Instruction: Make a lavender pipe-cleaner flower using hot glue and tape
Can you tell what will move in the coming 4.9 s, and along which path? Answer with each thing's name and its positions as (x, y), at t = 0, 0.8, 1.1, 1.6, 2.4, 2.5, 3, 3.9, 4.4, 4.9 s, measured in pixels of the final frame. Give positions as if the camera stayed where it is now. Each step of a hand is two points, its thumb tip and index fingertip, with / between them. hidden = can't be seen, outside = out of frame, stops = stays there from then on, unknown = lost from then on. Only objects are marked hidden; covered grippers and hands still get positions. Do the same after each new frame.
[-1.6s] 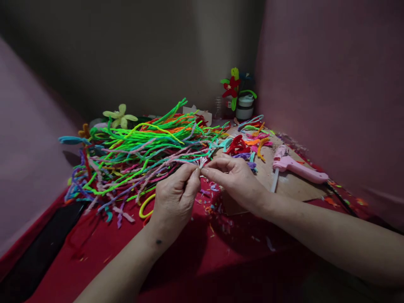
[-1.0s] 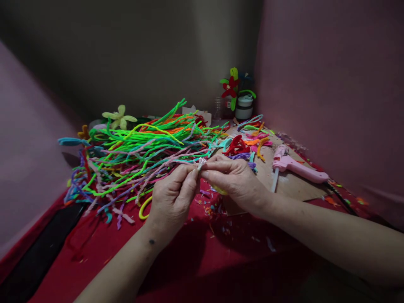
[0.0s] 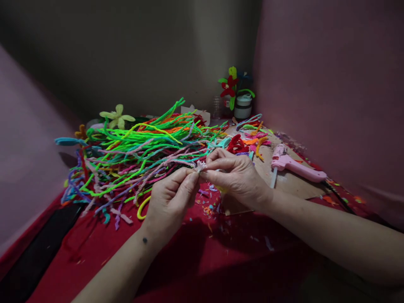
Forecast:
left hand: (198, 176)/(201, 189) (202, 175)/(199, 190) (205, 176)/(204, 183) (201, 179)/(202, 166) (203, 174)/(201, 174) (202, 174)/(202, 174) (202, 177)/(200, 173) (204, 175)/(205, 172) (202, 178)/(205, 177) (205, 175)/(203, 180)
right hand: (203, 175)/(198, 175) (204, 177)/(205, 174) (205, 171)/(206, 168) stops

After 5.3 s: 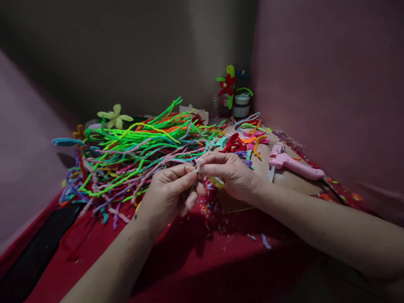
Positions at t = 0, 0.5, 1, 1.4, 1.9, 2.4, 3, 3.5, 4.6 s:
left hand: (199, 173)/(200, 182) (202, 176)/(201, 172) (200, 171)/(197, 176) (199, 172)/(198, 177) (199, 176)/(200, 182) (203, 175)/(202, 178) (200, 174)/(200, 179) stops

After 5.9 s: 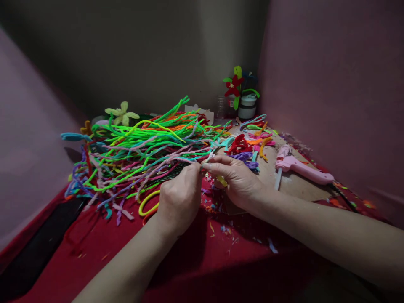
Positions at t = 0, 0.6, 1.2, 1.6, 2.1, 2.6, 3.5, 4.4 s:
left hand: (200, 175)/(203, 170) (207, 170)/(207, 181) (209, 180)/(210, 178) (203, 176)/(204, 174) (205, 170)/(202, 177) (203, 168)/(208, 178) (207, 175)/(206, 176) (202, 170)/(201, 179)
right hand: (204, 168)/(208, 165) (205, 169)/(203, 166) (207, 170)/(207, 165) (205, 169)/(205, 166) (203, 171)/(199, 164) (207, 167)/(206, 165) (207, 166)/(208, 163) (204, 167)/(199, 164)

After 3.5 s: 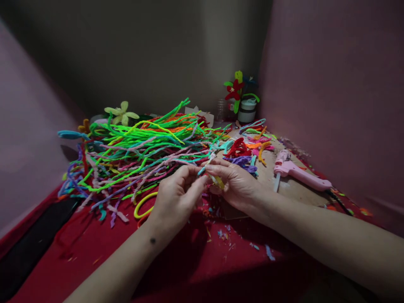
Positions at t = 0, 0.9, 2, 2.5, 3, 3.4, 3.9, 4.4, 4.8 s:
left hand: (206, 178)/(205, 179) (201, 173)/(199, 182) (203, 172)/(202, 181) (206, 180)/(206, 184) (203, 179)/(205, 183) (202, 173)/(200, 181) (207, 180)/(207, 187) (205, 178)/(205, 188) (201, 176)/(203, 183)
right hand: (206, 170)/(207, 166) (203, 170)/(198, 167) (202, 173)/(200, 171) (203, 172)/(204, 170) (203, 171)/(204, 170) (202, 171)/(203, 172) (203, 170)/(201, 169) (201, 171)/(199, 171) (202, 173)/(198, 171)

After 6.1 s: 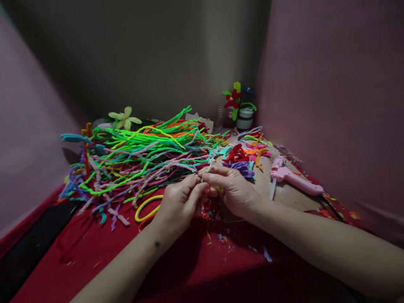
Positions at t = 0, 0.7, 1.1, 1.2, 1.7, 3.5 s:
green wire stem with pale pink stamens: (205, 174) (204, 172) (198, 172) (198, 171) (198, 180) hidden
red and yellow handled scissors: (150, 211) (150, 211) (150, 211) (150, 211) (150, 211) (177, 235)
left hand: (208, 186)/(207, 194) (202, 178)/(202, 187) (198, 177)/(198, 183) (197, 176)/(198, 182) (202, 182)/(199, 191) (189, 235)/(196, 234)
right hand: (203, 177)/(200, 177) (203, 179)/(199, 179) (204, 176)/(203, 184) (205, 175)/(205, 186) (205, 177)/(204, 180) (209, 177)/(202, 174)

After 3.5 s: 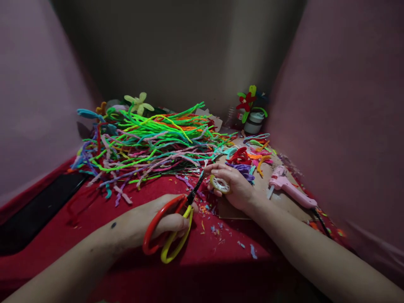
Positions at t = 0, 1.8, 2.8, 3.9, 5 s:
small yellowish tape roll: (220, 183) (223, 178) (221, 181) hidden (232, 198)
red and yellow handled scissors: (178, 219) (157, 193) (145, 191) stops
lavender pipe cleaner: (185, 180) (185, 180) (185, 180) (185, 180) (182, 134)
left hand: (187, 222)/(192, 222) (156, 193)/(154, 188) (209, 172)/(210, 176) (179, 178)/(182, 182) (182, 143)/(178, 143)
right hand: (213, 173)/(206, 170) (220, 167)/(215, 171) (216, 172)/(206, 159) (211, 190)/(213, 192) (196, 210)/(197, 212)

